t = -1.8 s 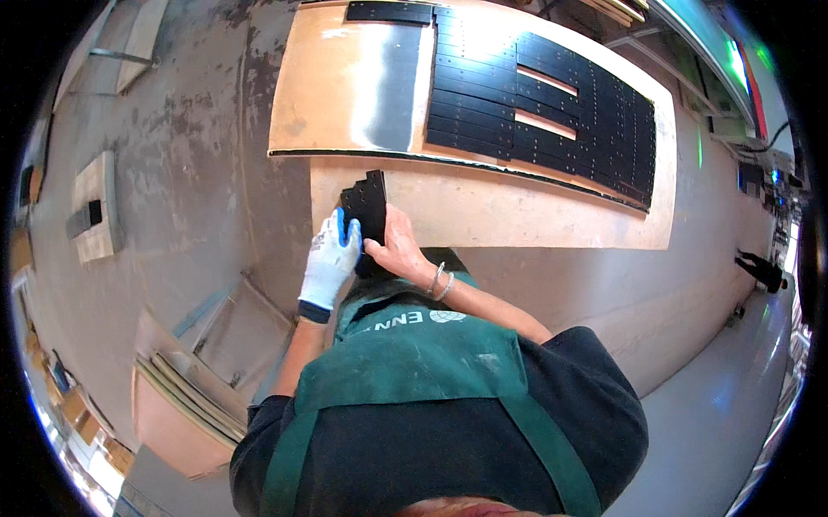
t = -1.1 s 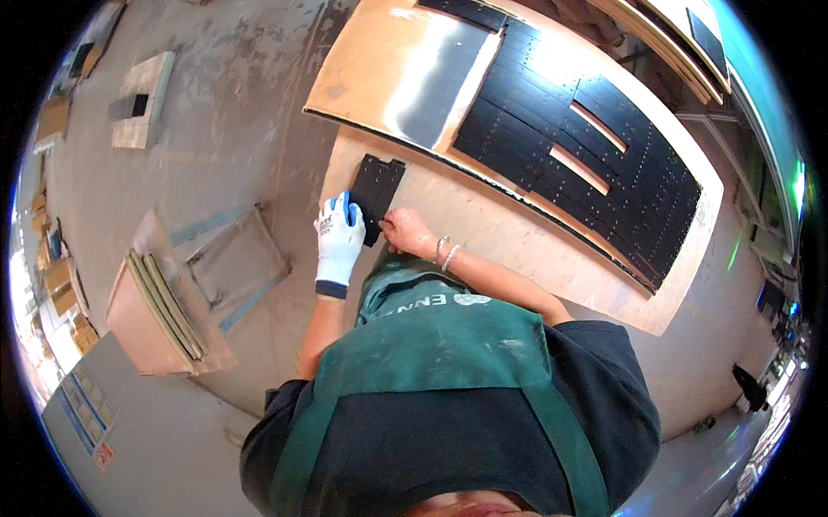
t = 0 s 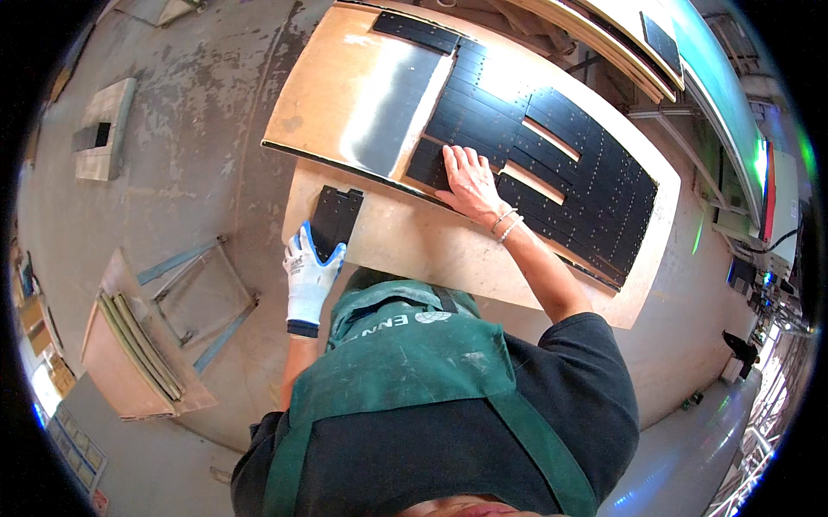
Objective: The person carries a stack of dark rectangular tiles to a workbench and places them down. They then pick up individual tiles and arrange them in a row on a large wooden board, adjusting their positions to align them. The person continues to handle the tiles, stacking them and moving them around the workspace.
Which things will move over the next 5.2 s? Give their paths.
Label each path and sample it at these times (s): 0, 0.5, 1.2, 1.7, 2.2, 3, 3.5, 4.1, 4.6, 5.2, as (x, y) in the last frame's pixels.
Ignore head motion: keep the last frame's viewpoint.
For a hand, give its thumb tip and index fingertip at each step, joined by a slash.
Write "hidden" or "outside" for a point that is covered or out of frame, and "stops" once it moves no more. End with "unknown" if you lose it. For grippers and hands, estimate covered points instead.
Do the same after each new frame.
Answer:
bunch of black tiles: (449, 173) (470, 134) (466, 134) (328, 240) (331, 234) hidden hidden hidden hidden hidden
bunch of black tiles: (488, 105) (488, 105) (488, 105) (488, 105) (488, 105) (473, 106) (487, 73) (451, 136) (327, 236) (320, 238)
left hand: (343, 249)/(303, 222) (342, 245)/(303, 222) (321, 238)/(308, 227) (280, 241)/(290, 247) (309, 249)/(299, 232) (310, 247)/(297, 229) (309, 243)/(295, 228) (314, 249)/(302, 231) (271, 231)/(297, 230) (293, 245)/(294, 236)
right hand: (443, 191)/(449, 151) (466, 149)/(473, 108) (463, 152)/(470, 110) (333, 248)/(315, 249) (387, 184)/(373, 148) (478, 125)/(489, 91) (490, 95)/(502, 65) (446, 150)/(455, 134) (359, 236)/(323, 223) (374, 224)/(356, 196)

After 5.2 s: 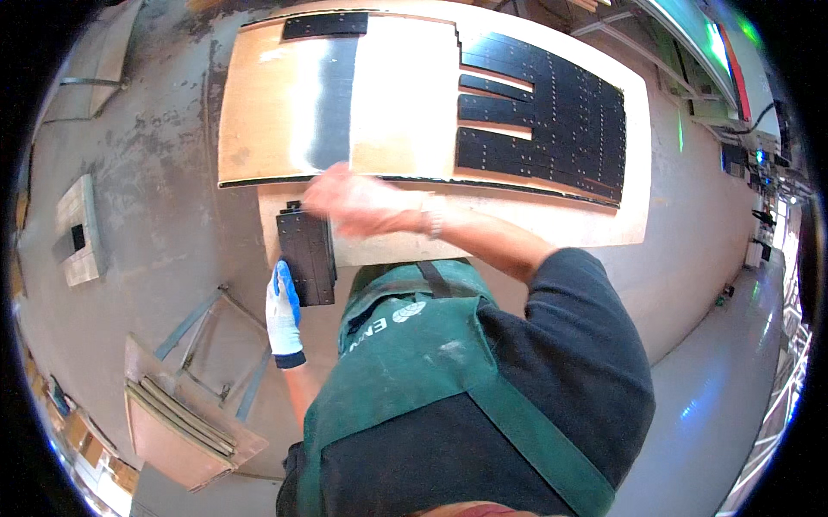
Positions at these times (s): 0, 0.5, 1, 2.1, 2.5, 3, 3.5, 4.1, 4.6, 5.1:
bunch of black tiles: (494, 153) (490, 154) (496, 101) (304, 259) (302, 258) (302, 258) hidden hidden hidden hidden
bunch of black tiles: (497, 58) (497, 58) (497, 58) (497, 58) (497, 58) (493, 62) (494, 68) (494, 63) (493, 78) (493, 78)
single narrow black tile: hidden hidden hidden hidden hidden (495, 39) (495, 39) (495, 39) (497, 36) (360, 63)
right hand: (348, 224)/(320, 205) (496, 172)/(494, 135) (509, 125)/(506, 86) (334, 245)/(292, 254) (330, 244)/(280, 230) (486, 85)/(490, 52) (486, 91)/(486, 55) (488, 94)/(491, 55) (493, 48)/(498, 33) (379, 68)/(380, 57)

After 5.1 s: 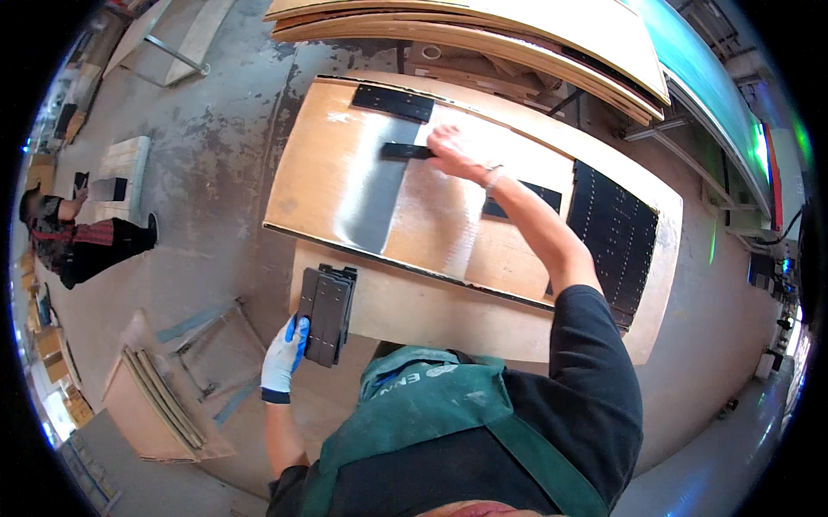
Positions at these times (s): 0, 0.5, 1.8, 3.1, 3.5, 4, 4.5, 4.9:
large stack of black tiles: (326, 314) (326, 314) (326, 314) (324, 320) (341, 322) stops
bunch of black tiles: (524, 203) (524, 203) (514, 208) (323, 324) hidden hidden hidden hidden
small stack of black tiles: (392, 102) (398, 104) (327, 312) hidden hidden hidden hidden hidden
single narrow black tile: (420, 153) (399, 108) hidden hidden hidden hidden hidden hidden
left hand: (304, 320)/(300, 314) (308, 318)/(303, 309) (304, 317)/(304, 309) (293, 297)/(319, 299) (315, 299)/(334, 297) (266, 325)/(290, 309) (301, 352)/(319, 329) (298, 348)/(318, 323)
right hand: (437, 158)/(441, 147) (402, 118)/(405, 95) (525, 219)/(521, 174) (325, 319)/(355, 295) (345, 307)/(368, 302) (398, 284)/(385, 272) (344, 264)/(326, 259) (343, 279)/(324, 268)

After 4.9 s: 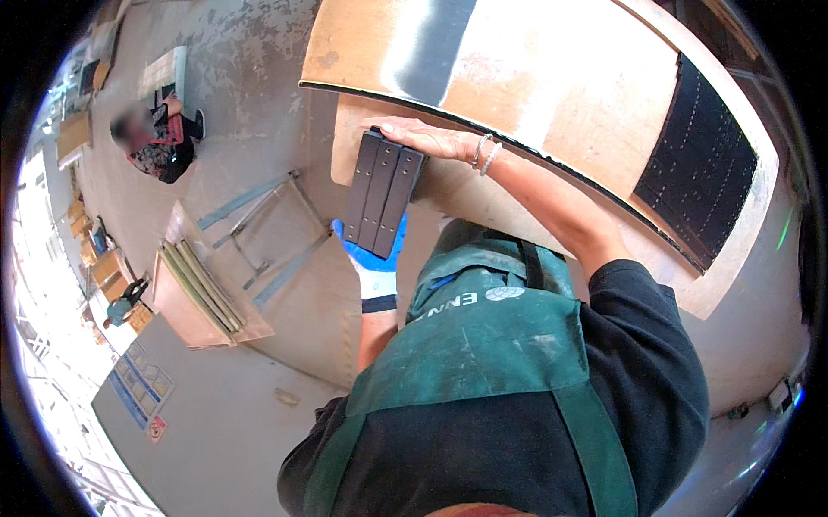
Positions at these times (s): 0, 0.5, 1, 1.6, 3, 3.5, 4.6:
large stack of black tiles: (383, 193) (383, 194) (386, 188) (384, 182) (395, 183) (400, 182) (389, 186)
left hand: (336, 219)/(361, 190) (325, 217)/(364, 192) (331, 155)/(356, 142) (354, 129)/(381, 135) (323, 218)/(362, 206) (368, 218)/(388, 199) (359, 160)/(363, 128)
right hand: (383, 134)/(366, 126) (373, 134)/(358, 124) (418, 204)/(439, 164) (374, 152)/(416, 156) (436, 129)/(427, 116) (433, 123)/(418, 121) (405, 184)/(433, 174)

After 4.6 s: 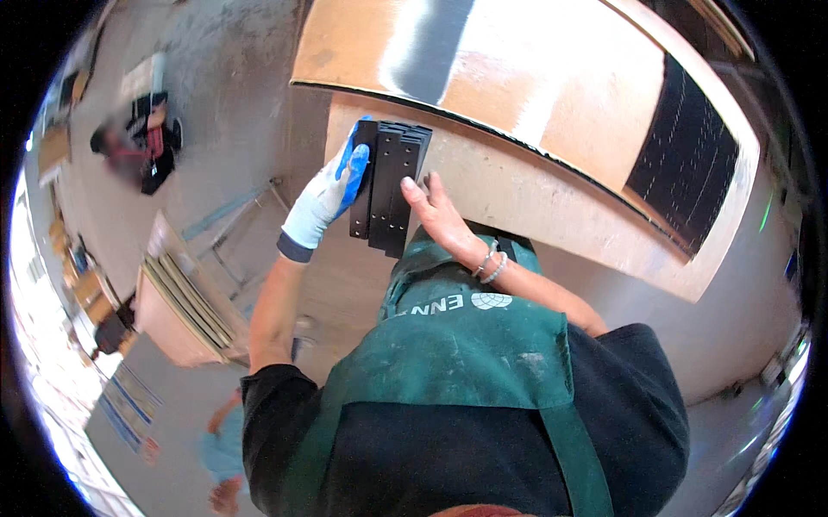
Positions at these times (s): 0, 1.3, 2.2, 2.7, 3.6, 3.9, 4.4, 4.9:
left hand: (359, 159)/(361, 127) (328, 165)/(341, 165) (324, 163)/(341, 161) (334, 163)/(347, 160) (329, 164)/(347, 166) (330, 165)/(349, 168) (327, 164)/(348, 164) (336, 168)/(339, 153)
right hand: (407, 182)/(430, 173) (408, 196)/(420, 150) (407, 198)/(423, 145) (407, 196)/(418, 143) (404, 200)/(418, 146) (403, 204)/(416, 149) (436, 202)/(453, 156) (646, 205)/(670, 172)

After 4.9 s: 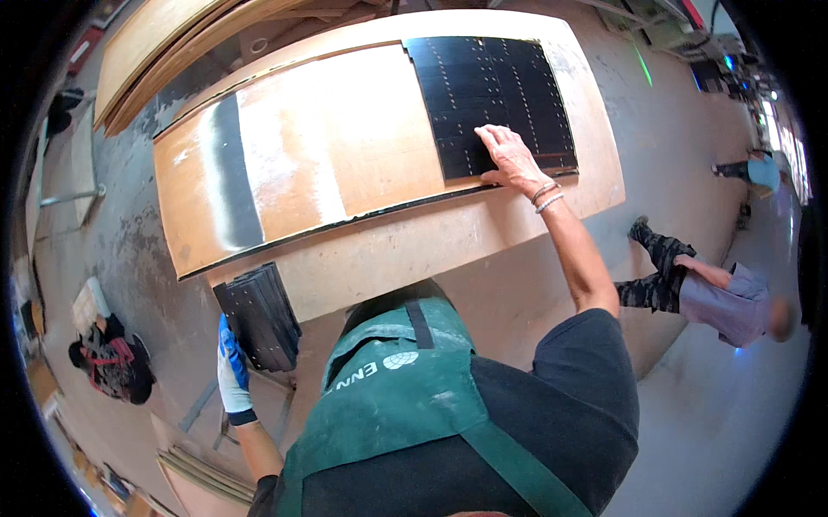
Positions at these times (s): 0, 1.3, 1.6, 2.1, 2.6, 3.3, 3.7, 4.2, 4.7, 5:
bunch of black tiles: (481, 154) (467, 119) (465, 122) (370, 233) (307, 295) stops
bunch of black tiles: (457, 84) (457, 84) (457, 84) (457, 84) (457, 84) (454, 82) (453, 88) (440, 52) (447, 63) (380, 141)
left hand: (232, 330)/(234, 316) (241, 340)/(237, 332) (243, 336)/(243, 329) (243, 326)/(257, 322) (251, 325)/(256, 314) (241, 335)/(245, 329) (240, 341)/(246, 337) (244, 344)/(247, 340) (249, 337)/(253, 329) (246, 328)/(255, 327)
right hand: (488, 174)/(480, 130) (481, 135)/(466, 100) (475, 142)/(462, 99) (396, 231)/(353, 218) (313, 297)/(302, 296) (440, 114)/(451, 69) (462, 112)/(449, 72) (458, 68)/(440, 33) (453, 82)/(441, 47) (409, 157)/(373, 121)

